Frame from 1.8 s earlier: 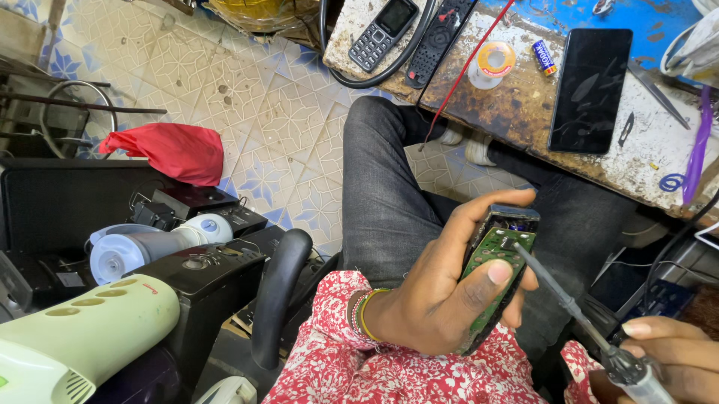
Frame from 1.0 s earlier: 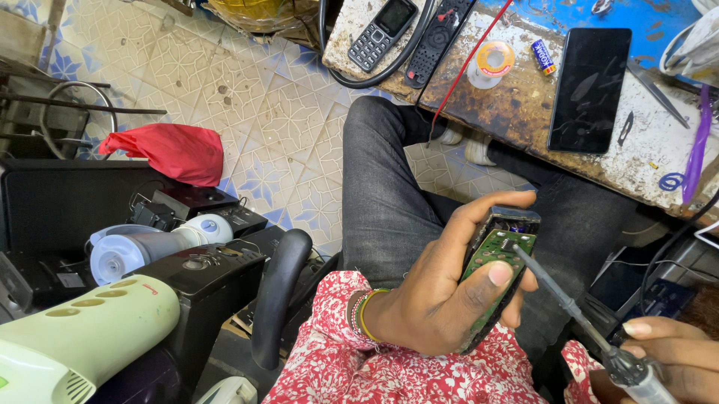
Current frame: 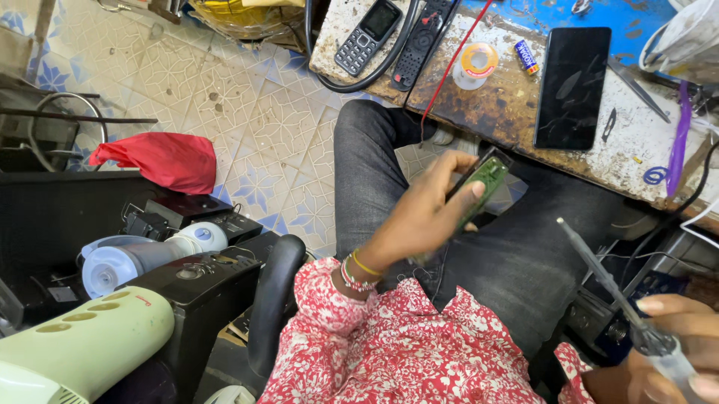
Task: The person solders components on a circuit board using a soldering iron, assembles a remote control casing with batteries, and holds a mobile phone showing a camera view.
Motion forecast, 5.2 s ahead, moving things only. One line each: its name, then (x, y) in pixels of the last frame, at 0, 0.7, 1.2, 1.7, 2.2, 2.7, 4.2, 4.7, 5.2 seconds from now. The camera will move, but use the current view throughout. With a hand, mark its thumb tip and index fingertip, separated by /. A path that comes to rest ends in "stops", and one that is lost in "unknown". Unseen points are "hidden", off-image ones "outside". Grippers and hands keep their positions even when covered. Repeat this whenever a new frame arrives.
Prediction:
open remote control with green circuit board: (470, 196) (478, 120) (476, 126) (476, 126) (476, 126) (477, 123) (486, 62) (457, 37) (465, 36)
soldering iron: (649, 337) (645, 305) (636, 291) (637, 286) (620, 250) (592, 222) (590, 230) (586, 229) (585, 224)
solder spool with orange label: (477, 63) (477, 63) (497, 25) (495, 33) outside stops
left hand: (480, 184)/(477, 167) (503, 54)/(521, 51) (474, 26)/(502, 15) (488, 29)/(485, 21) (465, 74)/(486, 57) (423, 155)/(437, 151) (462, 88)/(442, 41) (444, 72)/(403, 33) (448, 82)/(422, 41)
right hand: (663, 381)/(691, 367) (663, 344)/(685, 347) (662, 329)/(681, 335) (661, 324)/(683, 330) (633, 284)/(639, 279) (604, 261)/(611, 249) (600, 264)/(611, 249) (596, 263)/(605, 249) (594, 256)/(603, 244)

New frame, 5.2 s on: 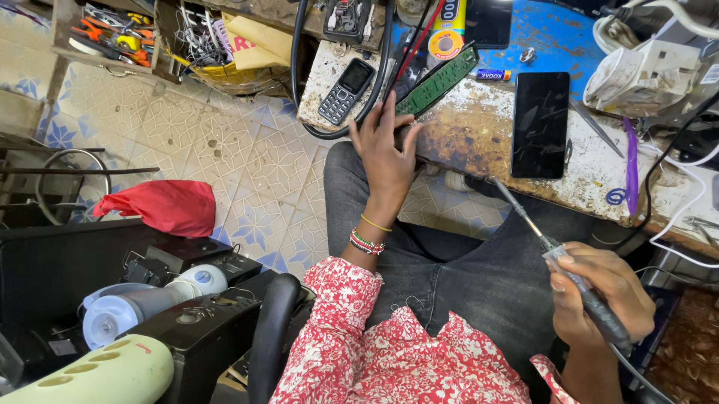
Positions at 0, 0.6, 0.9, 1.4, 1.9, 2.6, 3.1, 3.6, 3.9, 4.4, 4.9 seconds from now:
soldering iron: (549, 246) (571, 229) (540, 222) (546, 196) (517, 198) (563, 175) (572, 171) (595, 178) (553, 119) (538, 98) (532, 95)
small coil of solder wire: hidden (479, 213) (482, 213) (488, 214) (487, 215) (480, 230) (450, 211) (449, 140) (449, 107) (447, 88) hidden
left hand: (420, 127)/(393, 95) (481, 226)/(472, 185) (496, 219)/(495, 203) (506, 221)/(491, 178) (498, 225)/(492, 175) (487, 235)/(506, 228) (487, 217)/(485, 215) (459, 127)/(457, 128) (470, 86)/(469, 85) (462, 66)/(466, 70) (461, 73)/(465, 68)
right hand: (561, 275)/(568, 263) (566, 286)/(564, 261) (480, 267)/(523, 258) (487, 244)/(528, 237) (486, 231)/(502, 234) (521, 223)/(572, 218) (520, 215)/(579, 215) (626, 229)/(623, 182) (571, 139)/(581, 128) (571, 100)/(568, 107) (566, 93)/(561, 104)

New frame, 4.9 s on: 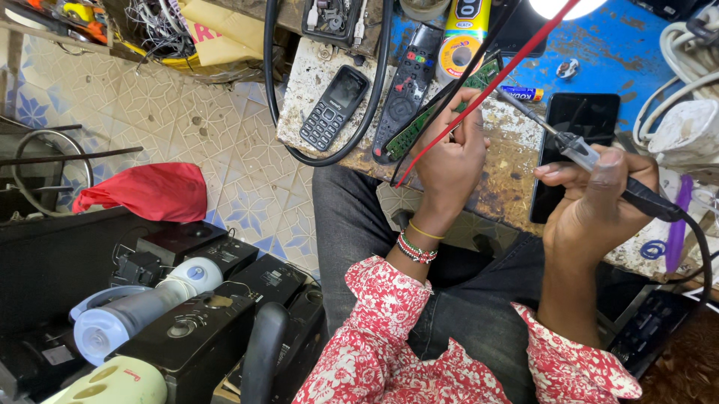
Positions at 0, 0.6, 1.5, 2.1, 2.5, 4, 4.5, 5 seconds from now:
soldering iron: (567, 144) (564, 140) (559, 157) (553, 152) (558, 146) (570, 107) (562, 141) (559, 148)
small coil of solder wire: hidden hidden hidden hidden (446, 140) (457, 151) (453, 132) (454, 127)
left hand: (476, 107)/(481, 100) (478, 102)/(482, 99) (476, 99)/(478, 96) (476, 98)/(480, 95) (486, 115)/(489, 105) (504, 152)/(499, 155) (491, 102)/(493, 111) (483, 99)/(488, 97)
right hand: (616, 153)/(605, 157) (613, 151)/(603, 156) (590, 173)/(594, 165) (574, 174)/(584, 164) (572, 180)/(589, 170) (540, 151)/(571, 141) (583, 169)/(583, 143) (588, 168)/(585, 152)

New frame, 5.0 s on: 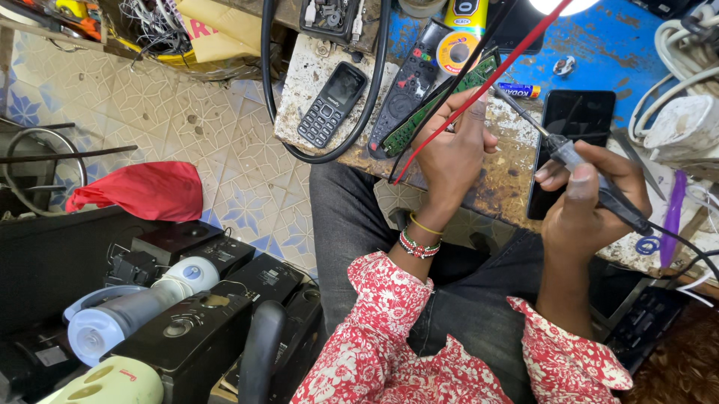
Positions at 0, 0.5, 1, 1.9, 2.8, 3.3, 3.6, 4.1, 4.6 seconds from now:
soldering iron: (556, 145) (554, 141) (552, 142) (551, 144) (634, 340) outside outside outside outside
small coil of solder wire: (452, 125) (450, 127) (450, 128) (450, 128) (397, 272) (389, 361) (394, 363) stops
left hand: (481, 97)/(486, 94) (481, 96)/(486, 94) (482, 95)/(486, 94) (483, 95)/(487, 95) (459, 266)/(458, 259) (461, 378)/(458, 367) (467, 378)/(461, 371) (468, 383)/(461, 374) (468, 386)/(461, 376)
right hand: (585, 165)/(582, 149) (575, 166)/(572, 146) (573, 167)/(570, 147) (574, 173)/(571, 153) (651, 372)/(670, 368) (609, 383)/outside (626, 403)/outside outside outside

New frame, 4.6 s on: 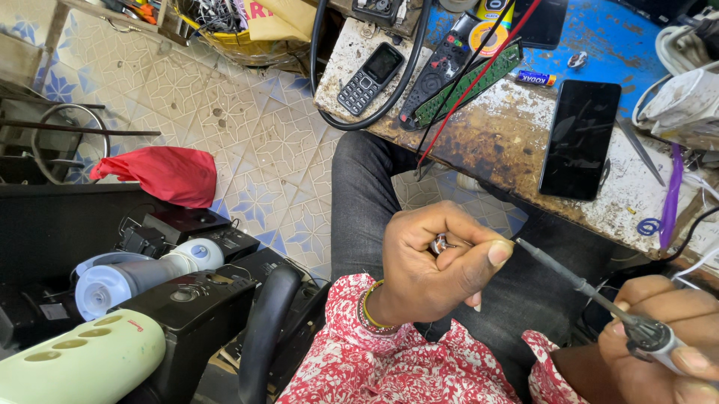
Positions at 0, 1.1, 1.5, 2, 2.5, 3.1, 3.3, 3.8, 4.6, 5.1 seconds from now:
open remote control with green circuit board: (467, 85) (467, 85) (467, 85) (467, 85) (467, 85) (485, 97) (493, 127) (499, 163) (483, 129) (481, 128)
soldering iron: (644, 332) (597, 251) (609, 253) (599, 252) (572, 226) (573, 224) (592, 208) (559, 172) (540, 150) (547, 174)
small coil of solder wire: (439, 244) (454, 261) (451, 269) (441, 270) hidden hidden hidden hidden (446, 194) (454, 202)
left hand: (505, 249)/(498, 249) (517, 287)/(506, 286) (518, 308)/(510, 303) (510, 286)/(505, 275) (491, 125)/(492, 123) (487, 99)/(480, 104) (496, 128)/(487, 128) (510, 164)/(509, 161) (487, 183)/(488, 170) (499, 195)/(500, 181)
right hand: (688, 367)/(672, 355) (548, 295)/(561, 304) (542, 310)/(558, 314) (537, 292)/(554, 300) (527, 268)/(543, 267) (537, 259)/(549, 254) (536, 236)/(558, 230) (506, 200)/(529, 190) (498, 181)/(516, 171) (503, 193)/(521, 206)

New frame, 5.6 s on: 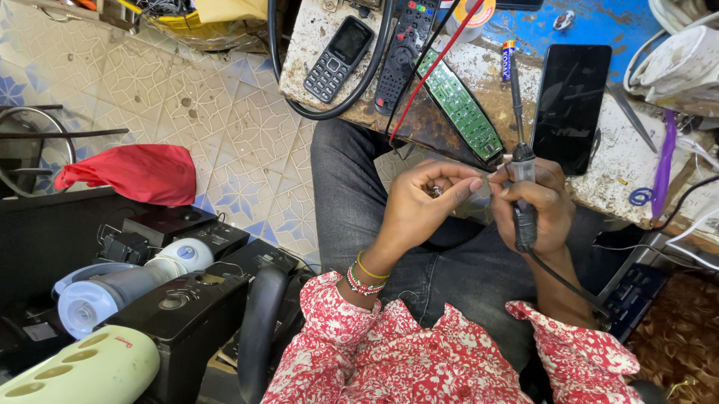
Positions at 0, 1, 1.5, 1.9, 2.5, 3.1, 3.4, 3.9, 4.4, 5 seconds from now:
open remote control with green circuit board: (461, 107) (461, 107) (461, 107) (461, 107) (461, 107) (461, 107) (461, 107) (459, 104) (465, 122) (480, 168)
soldering iron: (522, 154) (567, 177) (570, 210) (562, 205) (559, 209) (556, 206) (570, 192) (526, 120) (541, 140) (601, 216)
small coil of solder wire: (434, 191) (449, 170) (450, 173) (448, 174) (445, 172) (445, 171) (441, 168) (436, 161) (439, 173) (453, 233)
left hand: (478, 183)/(475, 169) (474, 157)/(473, 153) (478, 157)/(474, 156) (479, 158)/(475, 155) (476, 158)/(472, 154) (477, 157)/(473, 151) (470, 151)/(466, 146) (465, 148)/(462, 144) (474, 164)/(471, 159) (492, 232)/(486, 222)
right hand: (491, 178)/(502, 191) (570, 216)/(580, 185) (585, 242)/(589, 212) (582, 227)/(583, 218) (578, 230)/(575, 221) (572, 229)/(572, 219) (565, 222)/(575, 203) (479, 156)/(504, 151) (492, 167)/(518, 171) (514, 236)/(567, 254)

